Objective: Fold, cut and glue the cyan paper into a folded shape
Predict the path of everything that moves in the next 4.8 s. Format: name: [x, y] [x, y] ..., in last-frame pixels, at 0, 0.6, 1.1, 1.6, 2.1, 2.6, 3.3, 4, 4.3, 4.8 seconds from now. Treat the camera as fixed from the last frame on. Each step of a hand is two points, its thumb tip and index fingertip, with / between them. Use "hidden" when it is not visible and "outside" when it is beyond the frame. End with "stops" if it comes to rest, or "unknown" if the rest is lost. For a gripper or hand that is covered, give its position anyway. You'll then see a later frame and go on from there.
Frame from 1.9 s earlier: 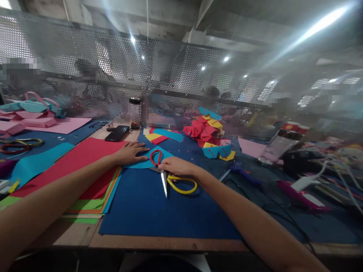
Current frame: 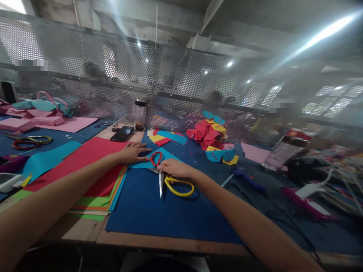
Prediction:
cyan paper folded into a triangle: [156, 159] [156, 160] [155, 160] [157, 160] [159, 160] [160, 160] [162, 160] stops
left hand: [150, 159]/[152, 150] [145, 163]/[148, 151] [145, 163]/[148, 151] [143, 163]/[148, 154] [129, 170]/[136, 163] [137, 166]/[140, 163] [142, 164]/[147, 161] [142, 166]/[149, 162] [140, 167]/[149, 161] [138, 169]/[148, 161]
right hand: [157, 167]/[164, 174] [157, 168]/[163, 173] [156, 168]/[163, 173] [159, 168]/[167, 173] [159, 168]/[168, 173] [163, 168]/[173, 173] [161, 168]/[170, 173] [160, 169]/[169, 173] [158, 168]/[166, 174] [157, 168]/[165, 173]

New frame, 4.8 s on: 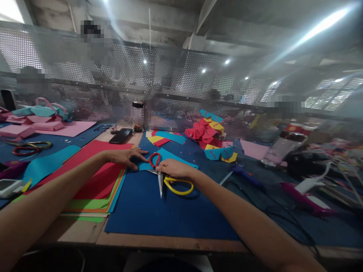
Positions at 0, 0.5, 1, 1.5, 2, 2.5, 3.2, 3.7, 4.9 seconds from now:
left hand: [137, 170]/[147, 162] [137, 170]/[148, 161] [136, 171]/[147, 161] [135, 171]/[147, 161] [135, 170]/[147, 161] [146, 163]/[149, 154] [145, 164]/[149, 153] [136, 169]/[146, 153] [133, 171]/[144, 163]

